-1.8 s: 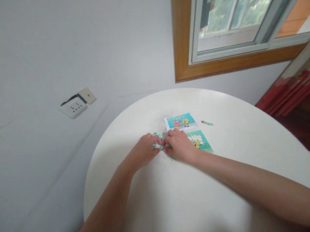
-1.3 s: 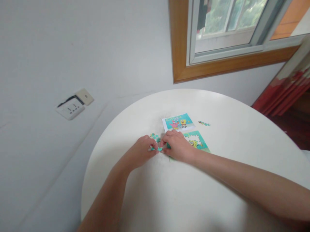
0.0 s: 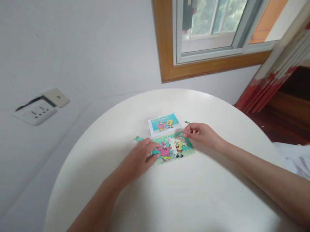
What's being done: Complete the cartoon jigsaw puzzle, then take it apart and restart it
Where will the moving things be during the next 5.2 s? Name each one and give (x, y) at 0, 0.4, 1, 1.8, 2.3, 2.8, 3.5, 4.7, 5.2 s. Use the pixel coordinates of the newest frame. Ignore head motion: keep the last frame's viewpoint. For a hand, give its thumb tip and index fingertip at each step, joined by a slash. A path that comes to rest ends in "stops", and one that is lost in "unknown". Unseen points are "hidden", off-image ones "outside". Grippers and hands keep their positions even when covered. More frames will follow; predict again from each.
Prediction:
right hand: (185, 135)/(184, 137) (187, 138)/(186, 140) (184, 141)/(187, 143) (185, 141)/(188, 143) (184, 141)/(187, 142) (184, 141)/(187, 142) (185, 136)/(182, 135) (183, 135)/(182, 138) (183, 133)/(181, 135)

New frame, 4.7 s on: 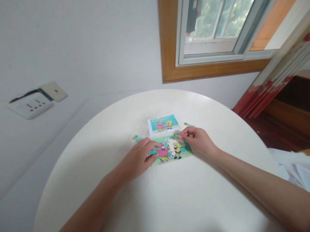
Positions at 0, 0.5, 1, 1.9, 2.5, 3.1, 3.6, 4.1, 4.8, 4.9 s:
teal jigsaw piece: (178, 136) (179, 135) (193, 119) (192, 132) stops
teal jigsaw piece: hidden hidden hidden (133, 155) (133, 155) (135, 154) (135, 156) (136, 156) (139, 148) (142, 142)
left hand: (155, 155)/(160, 148) (155, 155)/(160, 148) (144, 139)/(146, 138) (124, 136)/(127, 135) (130, 157)/(128, 150) (130, 159)/(131, 152) (131, 157)/(131, 161) (132, 160)/(134, 155) (135, 152)/(135, 153) (138, 145)/(138, 147)
right hand: (182, 137)/(181, 139) (182, 134)/(180, 136) (195, 120)/(194, 120) (198, 125)/(193, 124) (189, 128)/(184, 127) (137, 156)/(133, 152) (140, 155)/(134, 154) (143, 152)/(139, 152) (144, 149)/(140, 148) (147, 144)/(142, 144)

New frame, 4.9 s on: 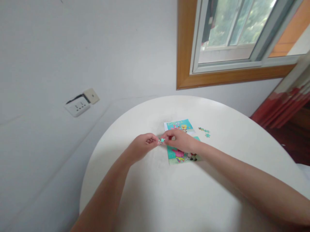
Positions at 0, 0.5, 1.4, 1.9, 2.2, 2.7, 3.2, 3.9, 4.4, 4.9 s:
teal jigsaw piece: (162, 140) (188, 136) (190, 140) (193, 139) (188, 134) (186, 134) (187, 135) (187, 148) (185, 150) (186, 151)
left hand: (160, 143)/(158, 145) (180, 149)/(184, 147) (192, 163)/(196, 154) (185, 154)/(191, 147) (163, 138)/(168, 134) (168, 142)/(172, 140) (169, 142)/(173, 140) (182, 157)/(182, 148) unknown
right hand: (166, 143)/(162, 143) (190, 137)/(187, 138) (192, 141)/(189, 140) (194, 137)/(192, 138) (193, 133)/(191, 135) (189, 136)/(190, 138) (190, 136)/(191, 138) (190, 148)/(187, 149) (189, 150)/(186, 151) (189, 152)/(186, 152)

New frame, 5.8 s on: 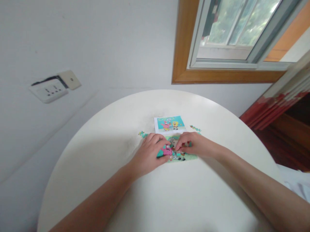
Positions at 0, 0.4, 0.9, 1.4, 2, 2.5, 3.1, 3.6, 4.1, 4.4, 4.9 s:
teal jigsaw piece: (174, 151) (180, 140) (176, 142) (176, 143) (187, 128) (191, 124) (189, 125) stops
teal jigsaw piece: (145, 136) (145, 136) (145, 136) (145, 136) (145, 136) (145, 136) (145, 136) (145, 136) (145, 136) (144, 142) (147, 142)
left hand: (169, 156)/(170, 146) (170, 156)/(170, 147) (168, 152)/(171, 146) (168, 152)/(171, 146) (168, 152)/(171, 146) (154, 136)/(158, 135) (137, 130)/(141, 127) (141, 136)/(139, 134) (139, 136)/(139, 134) (139, 136)/(139, 134) (144, 143)/(144, 144)
right hand: (180, 151)/(176, 152) (184, 141)/(181, 142) (179, 142)/(180, 144) (179, 143)/(180, 145) (190, 126)/(190, 128) (194, 122)/(193, 123) (195, 127)/(193, 127) (193, 126)/(191, 126) (147, 143)/(150, 140) (149, 143)/(150, 142) (150, 143)/(149, 140)

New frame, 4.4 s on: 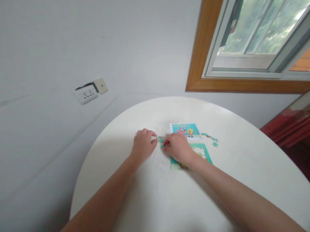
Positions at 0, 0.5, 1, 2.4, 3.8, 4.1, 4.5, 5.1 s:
teal jigsaw piece: (163, 145) (166, 146) (194, 146) (223, 140) (230, 145) (220, 149) stops
left hand: (155, 139)/(155, 137) (160, 146)/(160, 147) (185, 146)/(183, 147) (201, 139)/(199, 142) (206, 148)/(204, 143) (201, 152)/(200, 147) (203, 155)/(201, 149) (195, 154)/(200, 152)
right hand: (165, 146)/(165, 146) (166, 147)/(165, 144) (210, 147)/(203, 146) (211, 144)/(207, 147) (214, 141)/(215, 152) (213, 142)/(213, 151) (212, 145)/(208, 149) (208, 155)/(202, 150)

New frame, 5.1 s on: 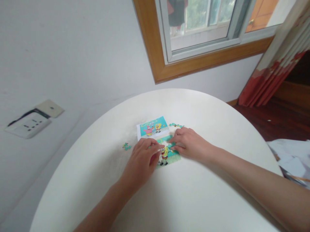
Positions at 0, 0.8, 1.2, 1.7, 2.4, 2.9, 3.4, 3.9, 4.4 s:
left hand: (158, 153)/(164, 148) (157, 160)/(167, 158) (157, 160)/(168, 158) (157, 161)/(168, 158) (154, 154)/(162, 149) (157, 154)/(162, 151) (163, 157)/(162, 150) stops
right hand: (173, 148)/(169, 145) (171, 147)/(166, 143) (167, 145)/(165, 143) (170, 144)/(168, 142) (174, 142)/(167, 142) (173, 144)/(168, 142) (172, 143)/(167, 141) (171, 144)/(167, 142) (168, 143)/(168, 145)

